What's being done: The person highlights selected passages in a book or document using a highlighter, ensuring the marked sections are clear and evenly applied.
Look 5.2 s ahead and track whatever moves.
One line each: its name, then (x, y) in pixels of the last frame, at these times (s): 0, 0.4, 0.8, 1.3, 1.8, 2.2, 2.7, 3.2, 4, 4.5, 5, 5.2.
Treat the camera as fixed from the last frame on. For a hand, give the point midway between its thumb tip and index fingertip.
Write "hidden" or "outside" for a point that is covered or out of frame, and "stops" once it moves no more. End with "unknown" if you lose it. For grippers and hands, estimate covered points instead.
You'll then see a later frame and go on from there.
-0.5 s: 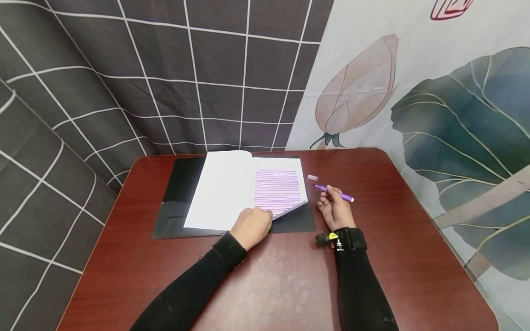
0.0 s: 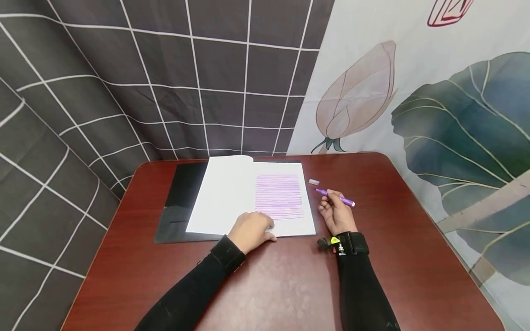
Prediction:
purple highlighter: (335, 197) (335, 198) (335, 197) (334, 194) (331, 193) (337, 196) (351, 198) (351, 198) (344, 195) (308, 186) (289, 182) (287, 183)
translucent highlighter cap: (314, 182) (314, 182) (314, 182) (314, 182) (314, 182) (314, 182) (314, 182) (296, 182) (260, 183) (254, 184) (257, 184) (259, 185)
left hand: (276, 234) (278, 234) (273, 216) (261, 207) (261, 207) (271, 193) (317, 181) (316, 189) (264, 185) (258, 186) (262, 186) (264, 188)
right hand: (334, 192) (332, 192) (332, 193) (330, 192) (328, 190) (335, 192) (353, 195) (353, 196) (350, 193) (317, 185) (296, 183) (293, 185)

